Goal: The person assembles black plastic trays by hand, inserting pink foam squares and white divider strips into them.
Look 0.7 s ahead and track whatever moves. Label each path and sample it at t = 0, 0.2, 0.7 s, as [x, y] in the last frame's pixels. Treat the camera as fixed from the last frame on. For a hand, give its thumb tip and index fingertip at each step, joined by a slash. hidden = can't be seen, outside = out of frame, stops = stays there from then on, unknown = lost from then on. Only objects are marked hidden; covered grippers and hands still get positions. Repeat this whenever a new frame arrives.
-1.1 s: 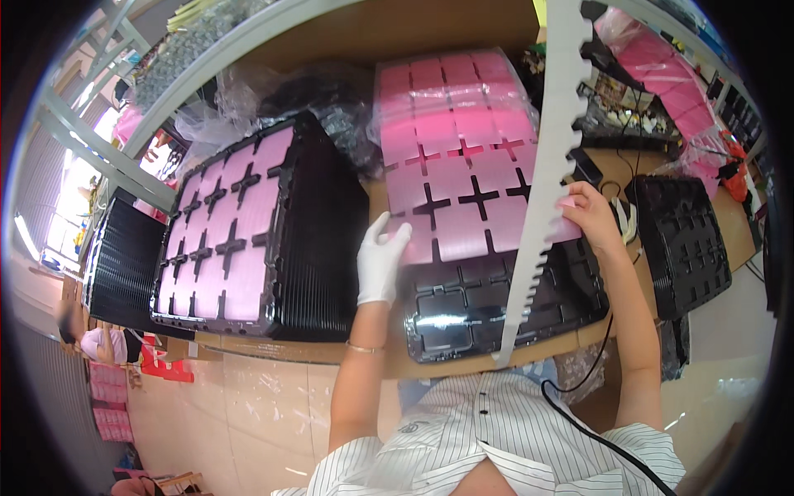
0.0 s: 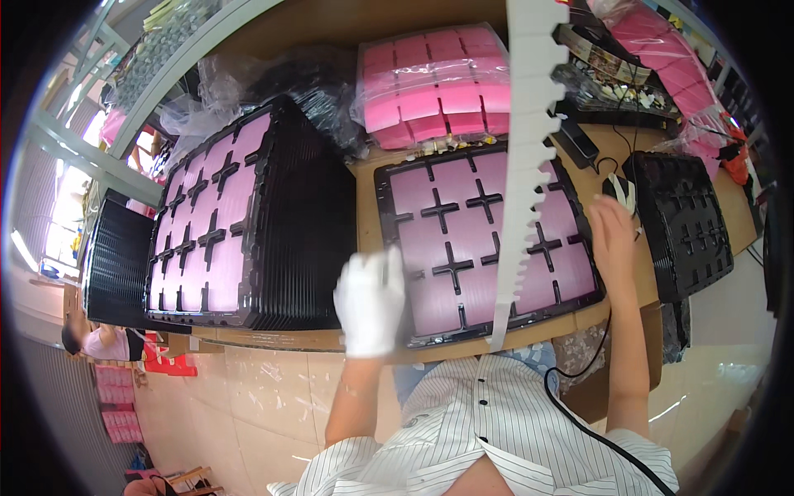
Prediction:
left hand: [409, 264]/[396, 258] [424, 209]/[404, 186] [410, 317]/[389, 289]
right hand: [582, 215]/[583, 205] [538, 178]/[535, 166] [611, 281]/[596, 260]

